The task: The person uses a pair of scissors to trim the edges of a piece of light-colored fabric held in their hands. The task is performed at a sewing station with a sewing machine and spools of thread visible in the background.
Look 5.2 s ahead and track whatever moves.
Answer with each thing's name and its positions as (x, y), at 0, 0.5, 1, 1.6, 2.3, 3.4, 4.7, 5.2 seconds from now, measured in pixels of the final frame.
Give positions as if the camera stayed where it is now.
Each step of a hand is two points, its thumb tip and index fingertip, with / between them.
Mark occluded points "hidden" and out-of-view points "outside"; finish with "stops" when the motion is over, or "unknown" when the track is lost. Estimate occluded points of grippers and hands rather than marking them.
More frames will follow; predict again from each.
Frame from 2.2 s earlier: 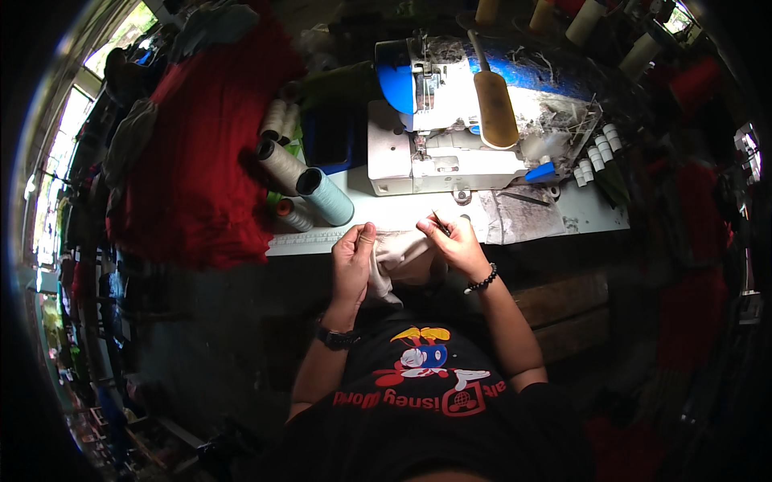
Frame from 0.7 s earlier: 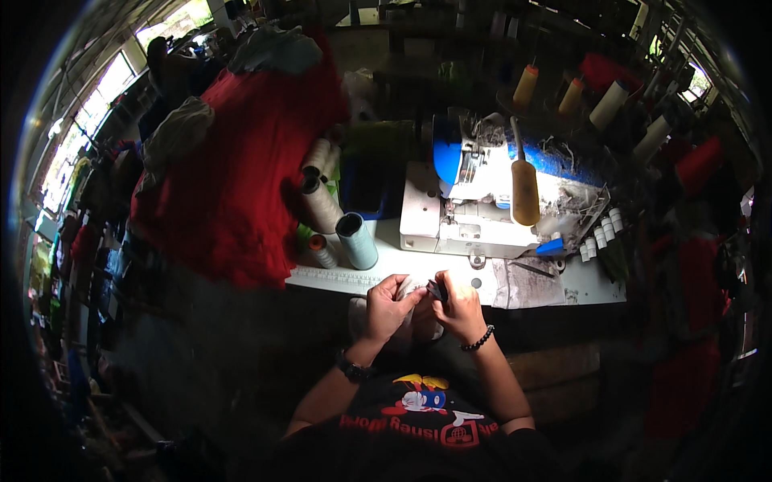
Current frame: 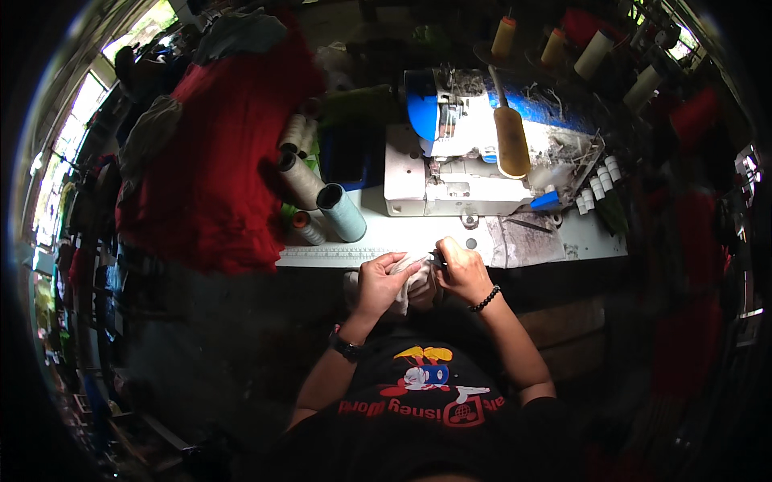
light beige fabric: (413, 281) (406, 281) (407, 282) (400, 271) (397, 270) (388, 269) (393, 278) (403, 277)
small black thread scissors: (439, 259) (421, 278) (443, 277) (437, 248) (448, 239) (409, 247) (409, 258) (437, 245)
left hand: (416, 265)/(411, 255) (413, 267)/(409, 256) (396, 264)/(395, 256) (374, 243)/(376, 254) (367, 239)/(377, 240) (366, 241)/(384, 240) (408, 258)/(413, 249) (391, 250)/(398, 250)
right hand: (436, 268)/(438, 248) (422, 288)/(428, 268) (451, 281)/(455, 269) (415, 248)/(415, 256) (424, 239)/(428, 240) (402, 255)/(411, 229) (409, 271)/(412, 243) (433, 248)/(427, 245)

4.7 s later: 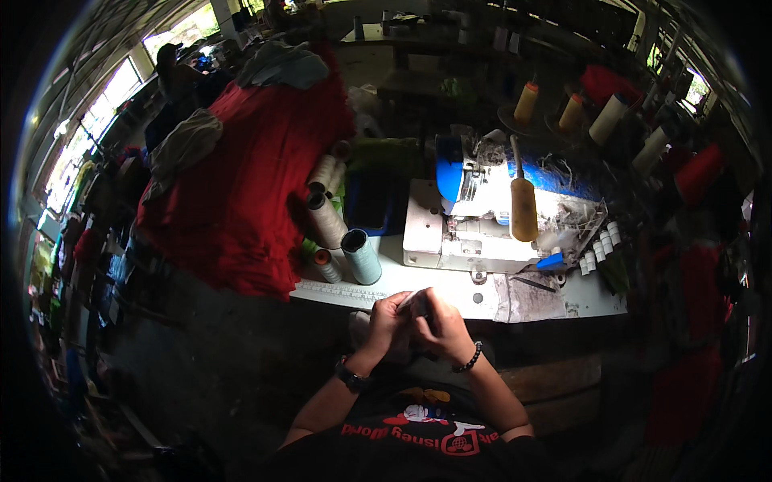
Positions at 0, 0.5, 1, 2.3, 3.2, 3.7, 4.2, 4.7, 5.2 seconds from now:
light beige fabric: (404, 323) (413, 323) (423, 326) (412, 299) (419, 302) (417, 309) (423, 317) (427, 320) (415, 325)
small black thread scissors: (421, 306) (448, 297) hidden (437, 292) (439, 287) (439, 285) (441, 292) (457, 298) (454, 294)
left hand: (420, 306)/(425, 298) (405, 298)/(411, 298) (410, 337)/(401, 341) (412, 285)/(402, 279) (417, 291)/(401, 292) (412, 294)/(399, 293) (425, 300)/(413, 299) (425, 303)/(411, 300) (411, 291)/(401, 293)
right hand: (419, 319)/(425, 293) (443, 300)/(438, 296) (453, 308)/(450, 315) (431, 294)/(441, 270) (450, 285)/(442, 266) (431, 295)/(435, 276) (434, 305)/(440, 284) (441, 307)/(442, 284) (470, 286)/(465, 280)

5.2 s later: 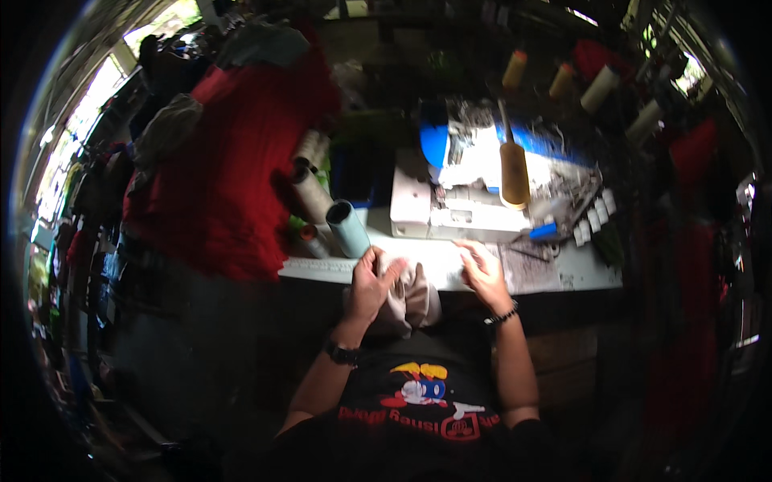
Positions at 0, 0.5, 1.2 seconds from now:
light beige fabric: (407, 298) (407, 288) (400, 282)
small black thread scissors: (445, 265) (441, 260) (424, 268)
right hand: (462, 257)/(457, 250) (422, 262)/(429, 249) (417, 273)/(427, 249)

